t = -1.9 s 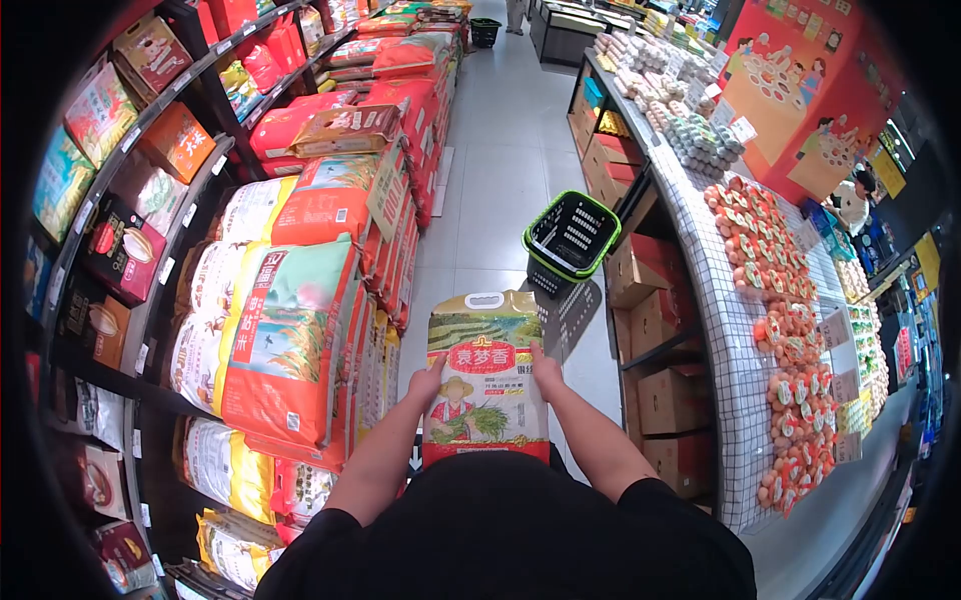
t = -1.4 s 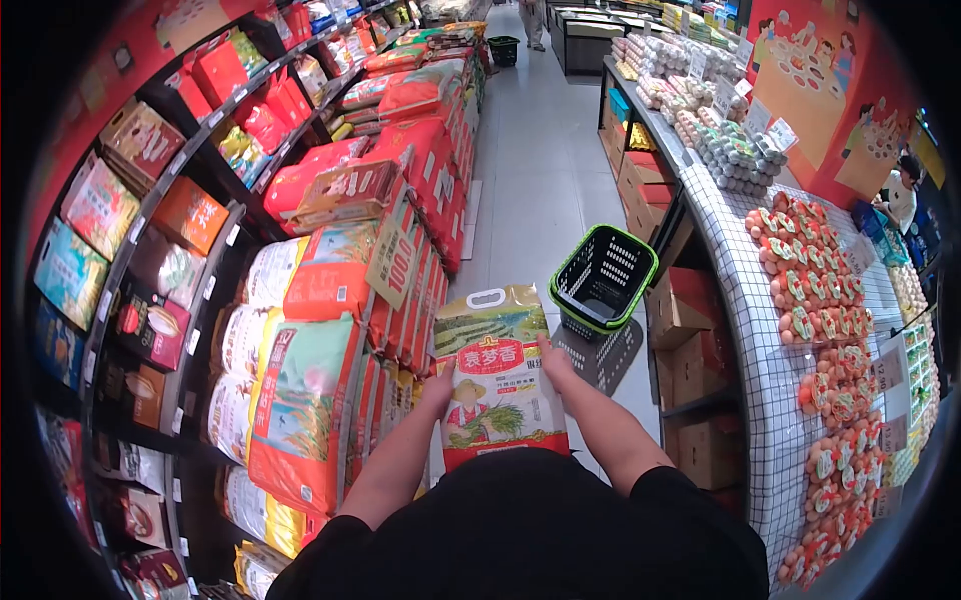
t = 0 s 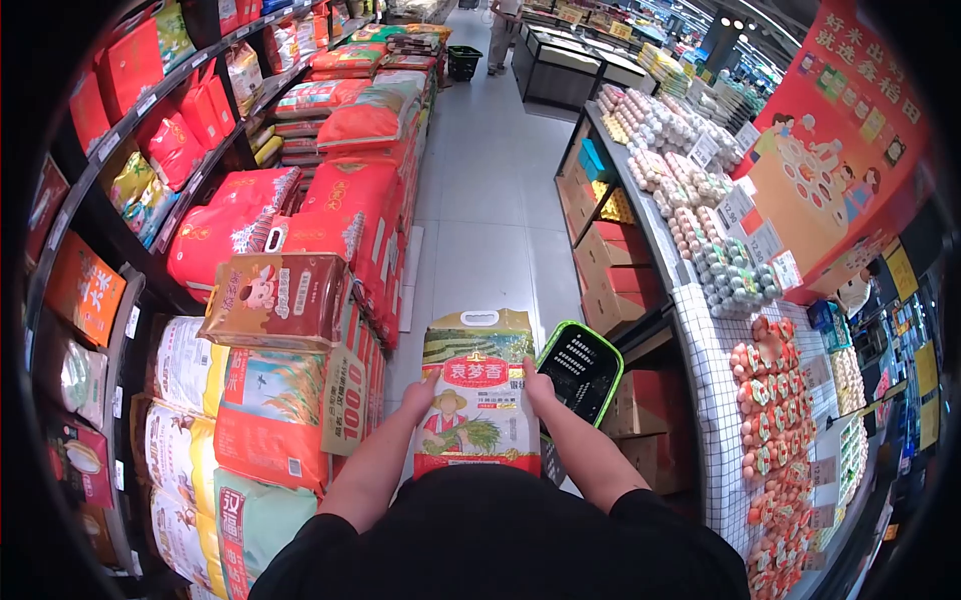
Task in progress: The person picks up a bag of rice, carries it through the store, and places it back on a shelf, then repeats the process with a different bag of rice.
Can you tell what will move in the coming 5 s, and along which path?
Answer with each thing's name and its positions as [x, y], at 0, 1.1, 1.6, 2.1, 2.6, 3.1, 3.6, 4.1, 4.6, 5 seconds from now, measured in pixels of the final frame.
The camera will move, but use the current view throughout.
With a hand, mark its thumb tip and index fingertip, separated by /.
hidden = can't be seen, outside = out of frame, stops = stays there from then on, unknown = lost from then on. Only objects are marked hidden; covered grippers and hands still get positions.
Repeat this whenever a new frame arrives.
white, red and gold rice bag with farmer picture: [478, 393] [530, 197] [537, 154] [503, 105] [507, 81] [523, 71] [511, 65] [494, 47] [492, 35] [490, 36]
left hand: [437, 369]/[430, 388] [471, 222]/[454, 241] [505, 181]/[492, 199] [481, 137]/[471, 155] [473, 111]/[461, 127] [490, 98]/[479, 111] [499, 82]/[489, 94] [480, 69]/[472, 81] [469, 56]/[462, 67] [472, 54]/[466, 65]
right hand: [526, 359]/[532, 383] [535, 228]/[534, 253] [561, 197]/[557, 221] [532, 145]/[532, 168] [515, 114]/[517, 133] [526, 104]/[526, 119] [533, 102]/[531, 113] [512, 77]/[513, 89] [494, 60]/[495, 70] [497, 62]/[497, 72]

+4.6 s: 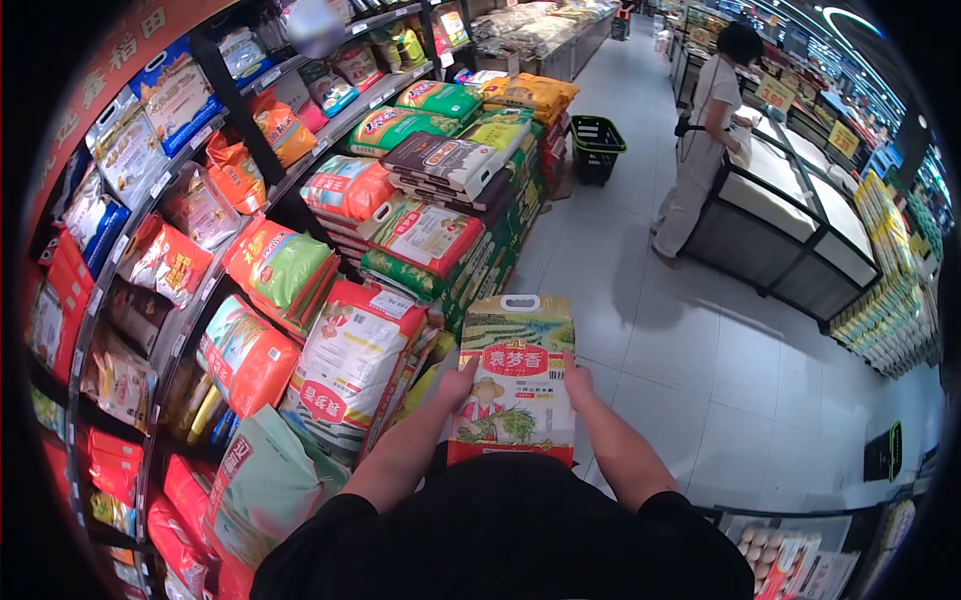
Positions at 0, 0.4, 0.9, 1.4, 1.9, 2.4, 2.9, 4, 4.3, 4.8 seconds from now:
white, red and gold rice bag with farmer picture: [514, 379] [542, 318] [488, 207] [401, 179] [391, 138] [405, 114] stops
brown and white KO-KO rice bag: [444, 160] [444, 160] [444, 160] [444, 160] [444, 160] [438, 161] [441, 169] [418, 209] [425, 258] [473, 368]
left hand: [476, 357]/[462, 375] [508, 315]/[493, 338] [494, 233]/[484, 254] [401, 235]/[405, 253] [382, 215]/[378, 234] [421, 170]/[419, 184] [424, 168]/[430, 181] [402, 208]/[407, 219] [418, 271]/[421, 274] [502, 396]/[515, 388]
right hand: [565, 353]/[566, 373] [590, 322]/[587, 342] [570, 240]/[566, 263] [456, 196]/[465, 214] [401, 171]/[404, 174] [457, 138]/[463, 138] [464, 151]/[469, 152] [423, 176]/[424, 188] [411, 222]/[414, 235] [433, 336]/[445, 335]

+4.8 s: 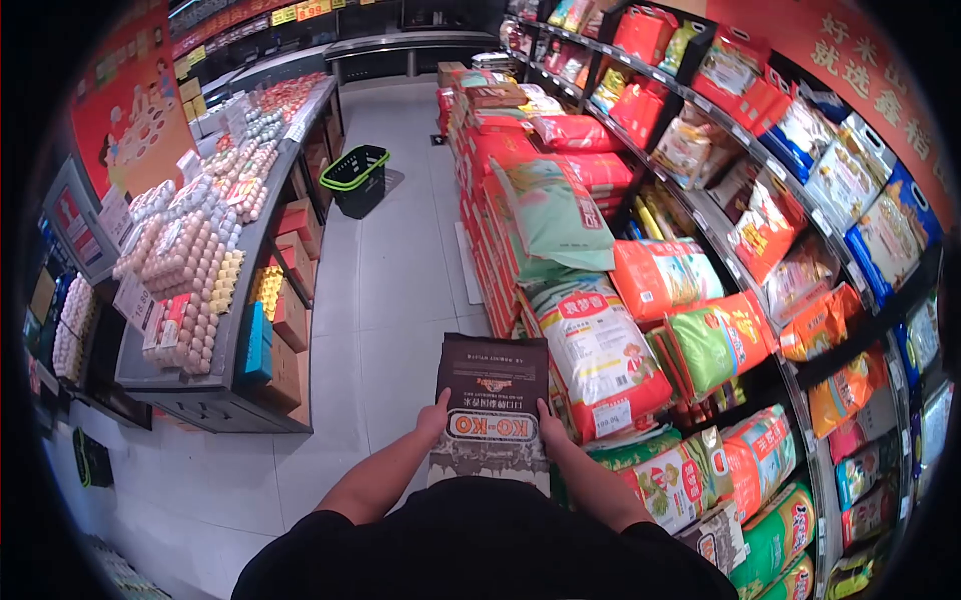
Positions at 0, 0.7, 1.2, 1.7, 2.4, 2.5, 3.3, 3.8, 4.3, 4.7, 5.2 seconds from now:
brown and white KO-KO rice bag: [493, 411] [448, 329] [461, 277] [456, 231] [397, 206] [392, 203] [418, 160] [422, 137] [408, 126] [407, 115] [428, 105]
left hand: [447, 390]/[446, 415] [407, 316]/[412, 342] [427, 256]/[428, 284] [424, 210]/[421, 233] [365, 197]/[371, 216] [361, 194]/[366, 213] [396, 145]/[396, 161] [405, 119]/[402, 133] [390, 114]/[389, 127] [390, 106]/[388, 119] [413, 95]/[410, 105]
right hand: [539, 400]/[537, 420] [488, 303]/[494, 329] [498, 250]/[503, 274] [485, 208]/[492, 233] [417, 175]/[428, 195] [411, 173]/[422, 193] [439, 139]/[444, 156] [442, 122]/[443, 136] [425, 108]/[428, 121] [423, 100]/[427, 111] [445, 92]/[446, 101]

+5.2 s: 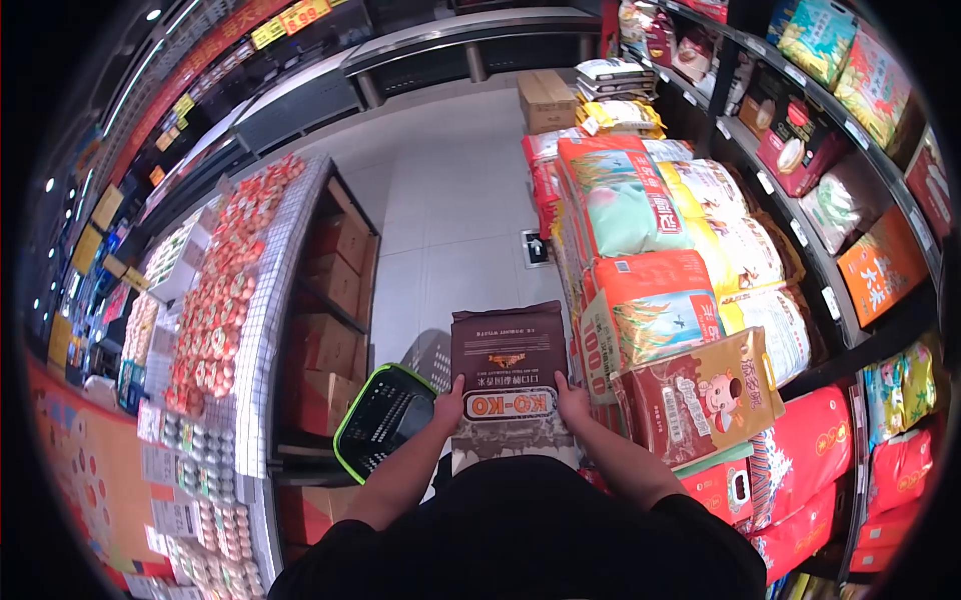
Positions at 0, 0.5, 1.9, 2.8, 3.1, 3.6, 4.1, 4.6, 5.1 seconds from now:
brown and white KO-KO rice bag: [509, 388] [524, 297] [457, 159] [442, 115] [436, 108] [452, 86] [475, 68] [471, 59] [468, 57]
left hand: [460, 376]/[460, 395] [484, 276]/[486, 297] [427, 158]/[432, 177] [420, 115]/[425, 129] [415, 107]/[419, 120] [433, 84]/[434, 97] [460, 63]/[459, 74] [457, 56]/[457, 66] [453, 57]/[455, 65]
right hand: [557, 374]/[559, 391] [569, 298]/[571, 318] [482, 143]/[489, 159] [461, 101]/[468, 114] [454, 96]/[460, 108] [468, 75]/[470, 86] [492, 62]/[493, 73] [483, 52]/[486, 61] [480, 49]/[483, 57]

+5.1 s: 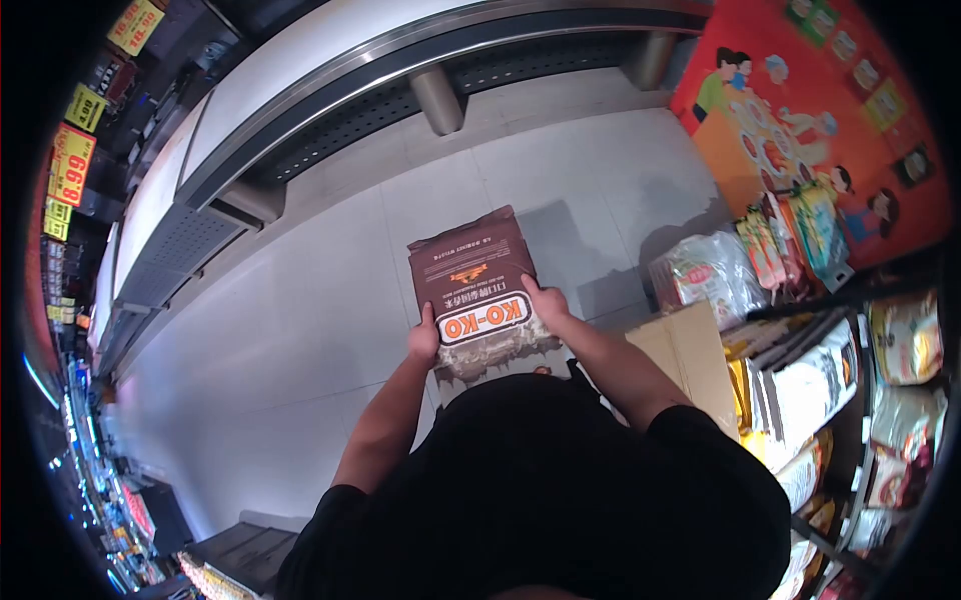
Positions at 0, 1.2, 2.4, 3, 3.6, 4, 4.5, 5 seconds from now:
brown and white KO-KO rice bag: [482, 304] [650, 166] [734, 242] [716, 261] [722, 296] [717, 289] stops
left hand: [426, 305]/[441, 324] [641, 119]/[626, 138] [767, 226]/[750, 218] [750, 261]/[741, 251] [737, 266]/[734, 266] [745, 229]/[742, 231] [751, 210]/[749, 214] [731, 217]/[732, 222]
right hand: [523, 279]/[534, 303] [693, 165]/[677, 191] [754, 262]/[728, 255] [713, 280]/[700, 268] [714, 273]/[700, 277] [654, 261]/[636, 262] [629, 157]/[618, 152] [604, 164]/[595, 166]

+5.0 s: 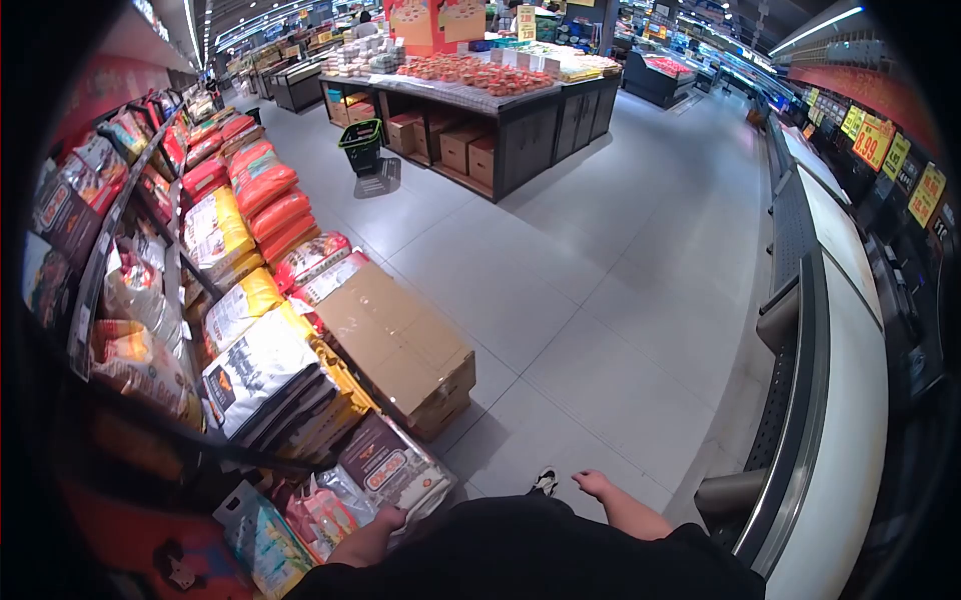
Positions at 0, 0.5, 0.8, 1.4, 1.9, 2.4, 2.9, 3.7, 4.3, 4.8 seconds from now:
left hand: [408, 509]/[402, 511] [514, 401]/[506, 399] [501, 384]/[492, 387] [475, 262]/[467, 268] [449, 271]/[442, 283] [431, 204]/[427, 213] [377, 196]/[374, 207] [342, 159]/[340, 167] [318, 157]/[317, 164] [292, 140]/[291, 144]
right hand: [573, 477]/[577, 478] [651, 435]/[651, 445] [637, 425]/[640, 437] [596, 272]/[598, 280] [569, 249]/[577, 258] [495, 156]/[497, 162] [468, 162]/[475, 166] [400, 133]/[406, 136] [387, 136]/[393, 138] [341, 121]/[344, 124]

